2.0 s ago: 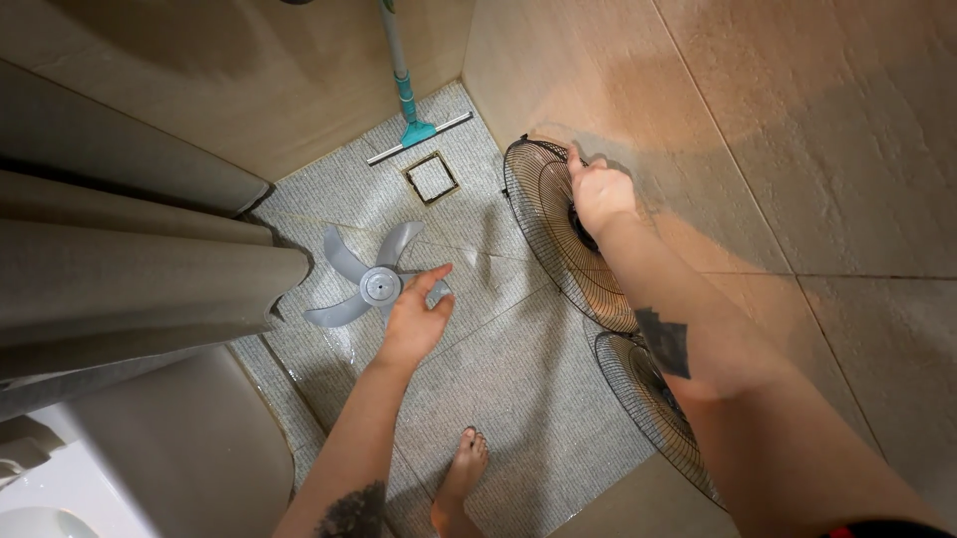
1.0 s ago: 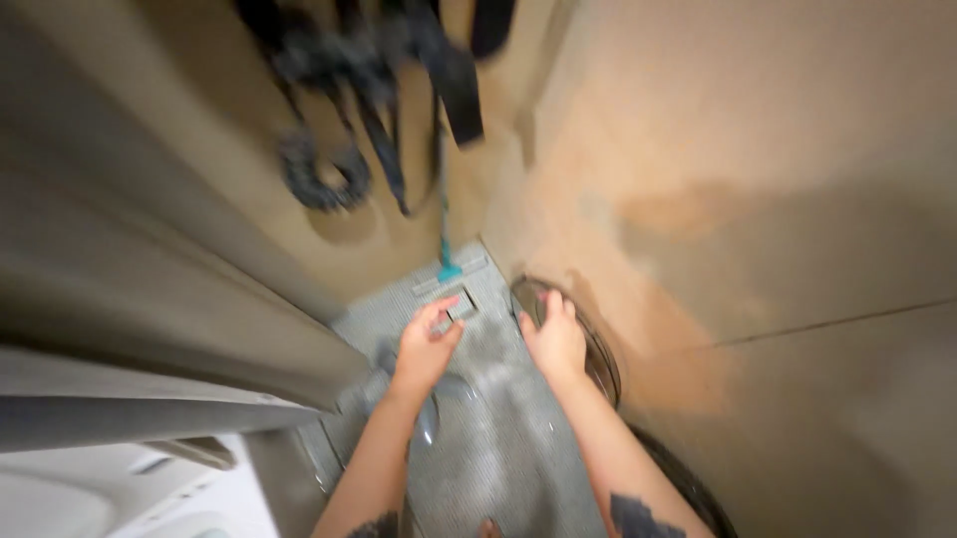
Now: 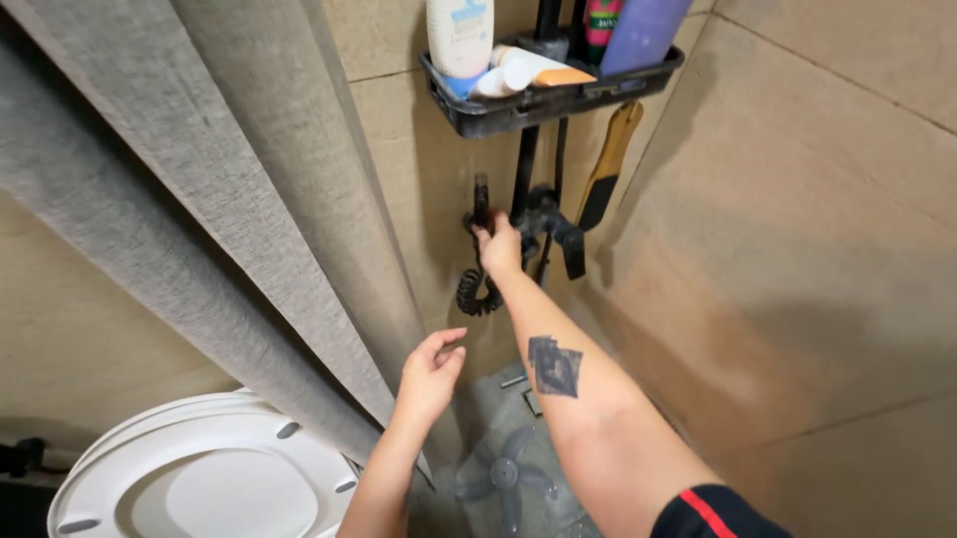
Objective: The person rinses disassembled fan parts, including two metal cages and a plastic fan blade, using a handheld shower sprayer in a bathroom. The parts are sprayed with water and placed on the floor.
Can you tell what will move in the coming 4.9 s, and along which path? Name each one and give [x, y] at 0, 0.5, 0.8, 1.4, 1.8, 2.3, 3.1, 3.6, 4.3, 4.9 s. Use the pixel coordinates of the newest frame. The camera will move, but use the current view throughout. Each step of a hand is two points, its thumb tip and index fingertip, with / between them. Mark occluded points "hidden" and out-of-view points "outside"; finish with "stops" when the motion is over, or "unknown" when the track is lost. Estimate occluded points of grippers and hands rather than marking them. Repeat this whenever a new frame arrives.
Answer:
black handheld sprayer: [481, 205] [508, 301] [615, 474] [666, 534] [649, 523] [630, 504] [646, 514] [674, 537] outside outside
left hand: [460, 353]/[462, 336] [440, 398]/[447, 385] [548, 432]/[557, 422] [598, 456]/[606, 446] [593, 450]/[601, 439] [577, 446]/[586, 435] [586, 449]/[595, 438] [614, 456]/[624, 445] [615, 451]/[624, 440] [604, 451]/[615, 440]
right hand: [475, 229]/[487, 214] [485, 328]/[506, 307] [587, 473]/[597, 467] [643, 514]/[622, 511] [628, 504]/[608, 500] [614, 483]/[588, 481] [631, 491]/[607, 488] [662, 512]/[638, 505] [666, 526]/[639, 517] [647, 509]/[620, 503]

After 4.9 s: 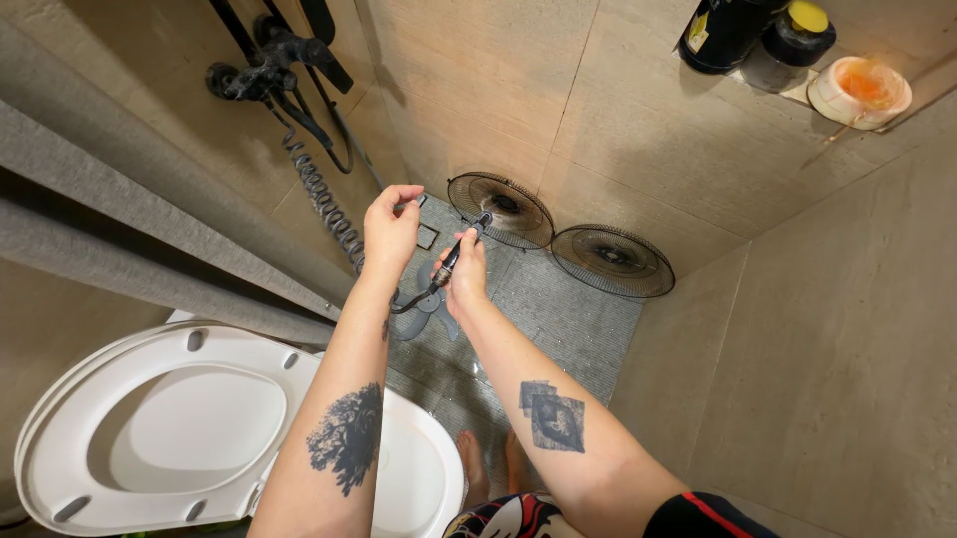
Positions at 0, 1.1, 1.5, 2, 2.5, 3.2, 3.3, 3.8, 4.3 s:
black handheld sprayer: [461, 250] [458, 236] [477, 236] [446, 231] [444, 223] [454, 236] [462, 239] [491, 238] [477, 230]
left hand: [413, 203]/[419, 190] [410, 209]/[414, 196] [409, 213]/[413, 200] [399, 209]/[405, 197] [395, 215]/[400, 201] [391, 217]/[395, 205] [394, 217]/[398, 206] [409, 217]/[414, 205] [408, 212]/[413, 200]
right hand: [473, 229]/[457, 239] [465, 227]/[450, 230] [483, 225]/[468, 227] [451, 220]/[435, 226] [450, 212]/[434, 217] [465, 220]/[448, 227] [474, 223]/[456, 230] [503, 223]/[487, 224] [483, 219]/[468, 220]

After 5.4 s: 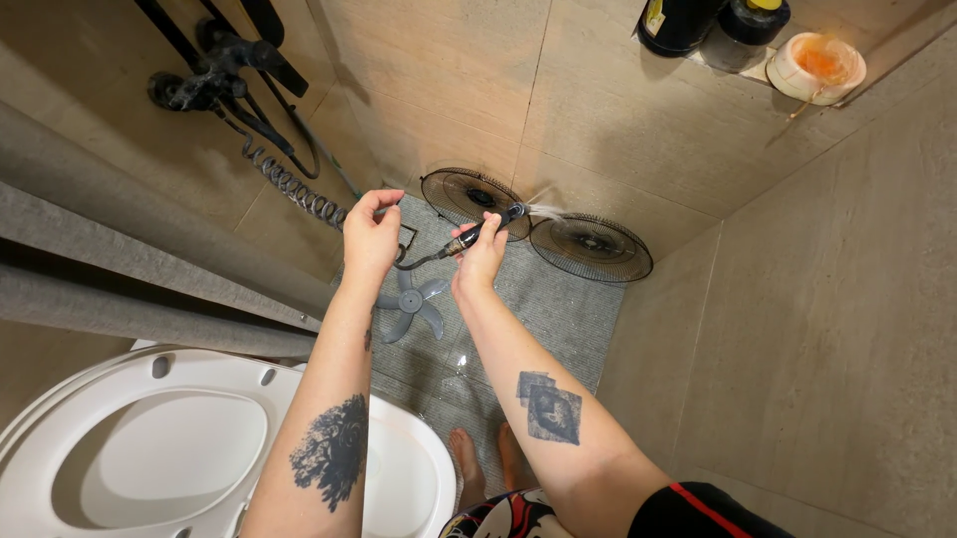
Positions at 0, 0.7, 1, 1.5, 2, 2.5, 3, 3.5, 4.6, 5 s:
black handheld sprayer: [487, 227] [520, 227] [545, 226] [558, 243] [552, 235] [521, 246] [509, 231] [378, 169] [390, 247] [423, 277]
left hand: [395, 207]/[399, 195] [408, 209]/[412, 197] [414, 210]/[418, 197] [409, 218]/[413, 206] [400, 225]/[404, 211] [399, 227]/[401, 216] [379, 234]/[381, 222] [311, 266]/[314, 254] [333, 310]/[329, 302] [329, 318]/[325, 311]
right hand: [498, 216]/[485, 213] [536, 214]/[524, 211] [560, 218]/[548, 212] [573, 234]/[560, 230] [570, 224]/[559, 217] [537, 234]/[523, 233] [530, 219]/[507, 220] [380, 152]/[360, 157] [393, 248]/[400, 242] [419, 285]/[431, 276]

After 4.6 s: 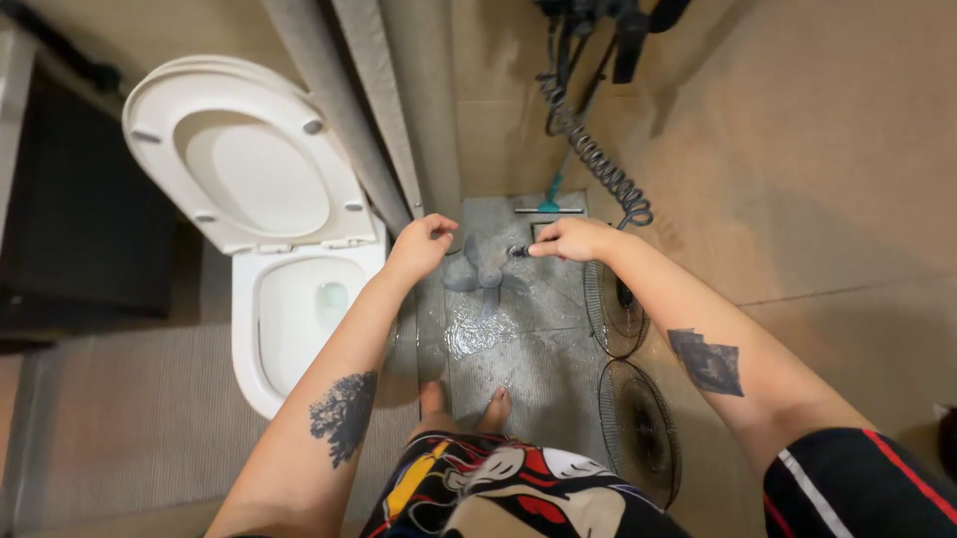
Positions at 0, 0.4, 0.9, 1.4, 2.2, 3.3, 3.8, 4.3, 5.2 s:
black handheld sprayer: [534, 248] [523, 293] [505, 300] [509, 305] [503, 312] [508, 247] [490, 248] [489, 254] [500, 277]
left hand: [449, 238]/[452, 227] [439, 237]/[442, 228] [474, 250]/[477, 243] [468, 246]/[472, 239] [444, 243]/[447, 236] [434, 239]/[437, 231] stops
right hand: [535, 253]/[543, 252] [514, 295]/[528, 299] [495, 298]/[514, 309] [497, 303]/[520, 312] [493, 309]/[509, 320] [501, 250]/[514, 249] [483, 250]/[494, 250] [478, 255]/[490, 252] [491, 280]/[506, 282]

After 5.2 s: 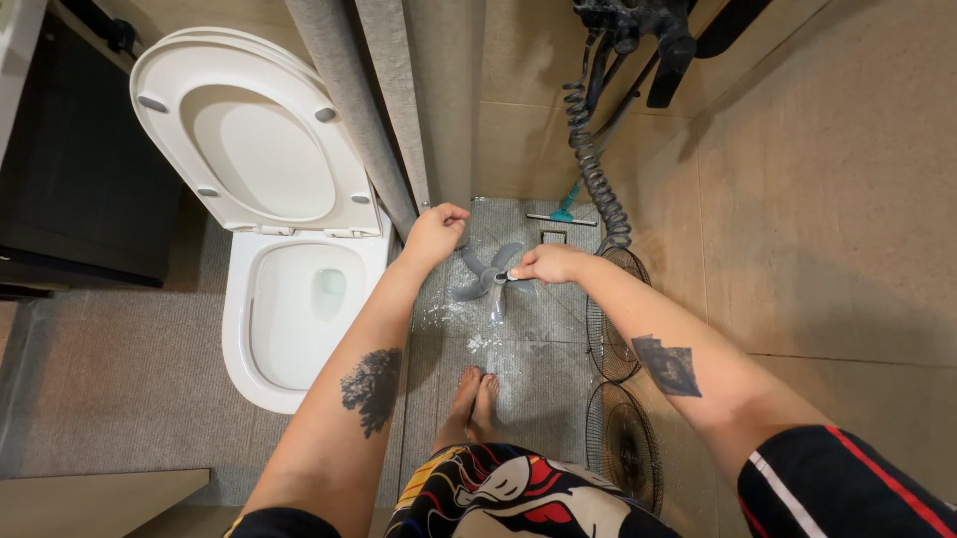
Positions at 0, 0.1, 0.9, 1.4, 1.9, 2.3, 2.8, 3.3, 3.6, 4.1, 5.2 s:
black handheld sprayer: [520, 272] [524, 271] [539, 260] [521, 252] [518, 242] [509, 255] [497, 257] [511, 237] [503, 236] [493, 278] [500, 340]
left hand: [461, 223]/[464, 216] [462, 223]/[466, 215] [473, 220]/[477, 213] [471, 216]/[474, 209] [431, 208]/[437, 203] [436, 211]/[443, 207] [445, 210]/[452, 206] [461, 199]/[468, 196] [459, 198]/[469, 195] [452, 198]/[461, 196] [453, 211]/[463, 209]
right hand: [512, 275]/[525, 278] [511, 272]/[524, 279] [531, 262]/[543, 256] [514, 253]/[522, 248] [509, 240]/[525, 232] [502, 251]/[522, 248] [482, 257]/[497, 266] [506, 234]/[521, 234] [496, 233]/[510, 242] [476, 286]/[490, 286] [493, 350]/[510, 335]

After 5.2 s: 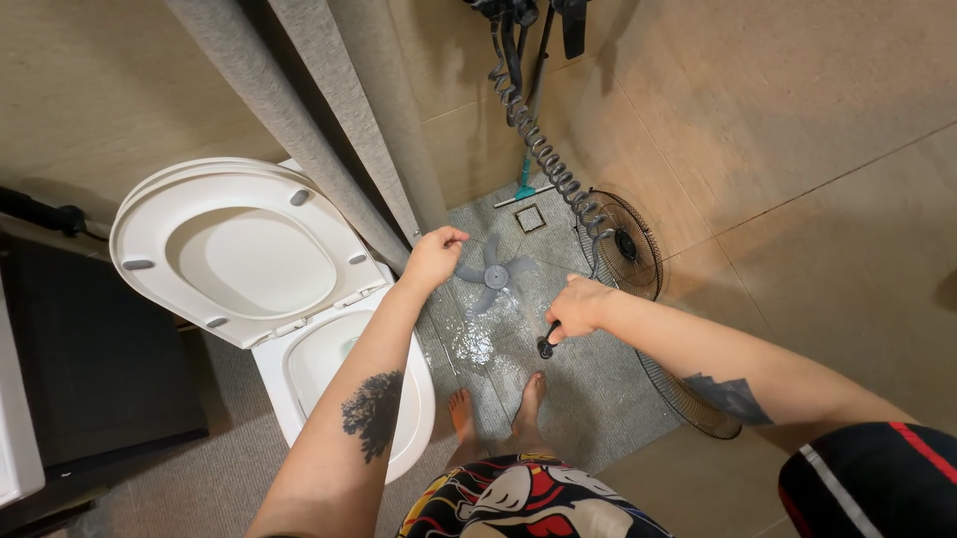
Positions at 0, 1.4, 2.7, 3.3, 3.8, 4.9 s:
black handheld sprayer: [553, 335] [577, 242] [600, 244] [659, 141] [579, 193] [578, 122]
gray plastic fan blade: [495, 276] [504, 278] [513, 263] [473, 225] [497, 202] [527, 205]
left hand: [458, 244]/[465, 238] [516, 315]/[506, 312] [494, 279]/[499, 280] [432, 253]/[446, 256] [465, 229]/[476, 231] [495, 224]/[504, 228]
right hand: [553, 346]/[558, 326] [584, 232]/[573, 232] [609, 233]/[594, 233] [673, 123]/[641, 136] [575, 197]/[575, 209] [585, 127]/[584, 141]

